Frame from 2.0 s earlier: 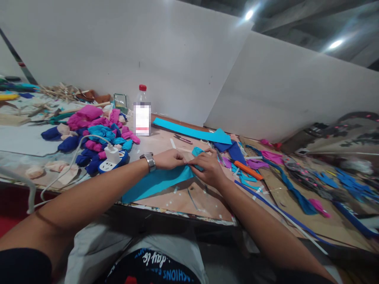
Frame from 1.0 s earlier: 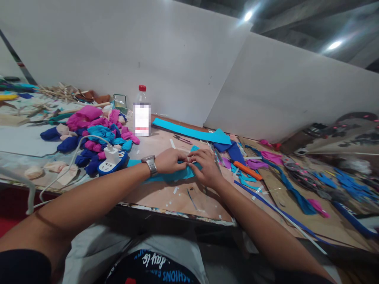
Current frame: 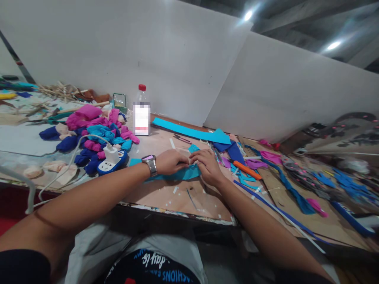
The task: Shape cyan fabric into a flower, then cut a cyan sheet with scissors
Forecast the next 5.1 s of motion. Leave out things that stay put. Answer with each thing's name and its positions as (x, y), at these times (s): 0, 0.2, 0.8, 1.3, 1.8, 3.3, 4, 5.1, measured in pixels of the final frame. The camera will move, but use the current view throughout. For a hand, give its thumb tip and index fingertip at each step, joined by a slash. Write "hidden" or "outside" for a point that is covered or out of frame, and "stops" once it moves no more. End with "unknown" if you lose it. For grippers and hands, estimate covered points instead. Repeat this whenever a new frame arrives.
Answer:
cyan fabric strip: (181, 174) (180, 173) (179, 175) (172, 177) (168, 179) (179, 175) (179, 174) (169, 180)
left hand: (189, 166)/(190, 167) (189, 165)/(189, 167) (186, 165)/(185, 168) (185, 166)/(183, 169) (186, 168)/(180, 170) (185, 166)/(186, 167) (186, 164)/(185, 166) (184, 168)/(180, 170)
right hand: (197, 161)/(191, 165) (194, 164)/(190, 165) (191, 165)/(191, 167) (191, 166)/(191, 167) stops

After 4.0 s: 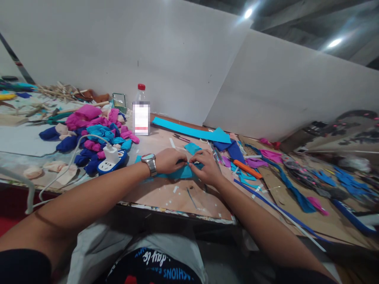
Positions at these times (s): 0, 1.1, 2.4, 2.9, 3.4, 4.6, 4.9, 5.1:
cyan fabric strip: (179, 174) (169, 180) (173, 176) (181, 173) (181, 173) (170, 178) stops

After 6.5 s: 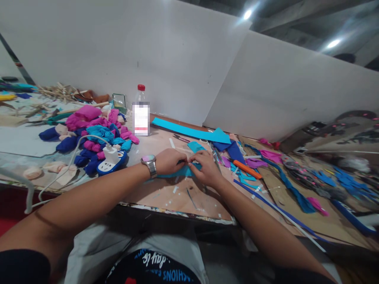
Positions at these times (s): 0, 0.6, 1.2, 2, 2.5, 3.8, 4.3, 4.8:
cyan fabric strip: (181, 173) (180, 175) (178, 175) (171, 178) (171, 177) (182, 173) stops
left hand: (186, 164)/(186, 165) (187, 165)/(186, 167) (185, 165)/(183, 168) (180, 167)/(180, 170) (187, 163)/(178, 169) (186, 164)/(185, 165) stops

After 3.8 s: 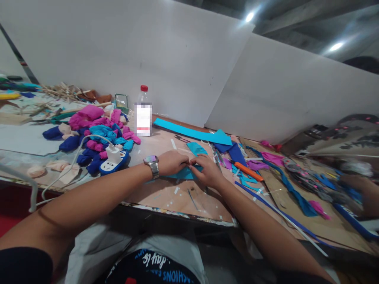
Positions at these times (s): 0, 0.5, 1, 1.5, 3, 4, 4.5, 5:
cyan fabric strip: (184, 174) (184, 174) (184, 173) (184, 174) (181, 176) (180, 175) (177, 178) (177, 177)
left hand: (187, 165)/(186, 166) (189, 165)/(189, 165) (186, 166)/(186, 166) (186, 166)/(186, 166) (186, 170)/(184, 169) (188, 167)/(184, 170) (188, 168)/(182, 172) (182, 168)/(181, 172)

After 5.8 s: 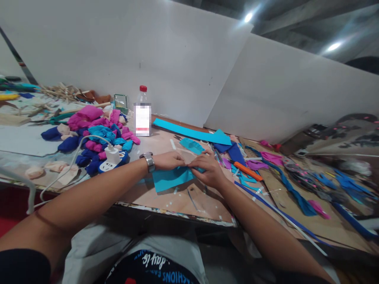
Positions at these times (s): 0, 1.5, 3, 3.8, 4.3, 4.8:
cyan fabric strip: (176, 177) (184, 175) (183, 173) (180, 175) stops

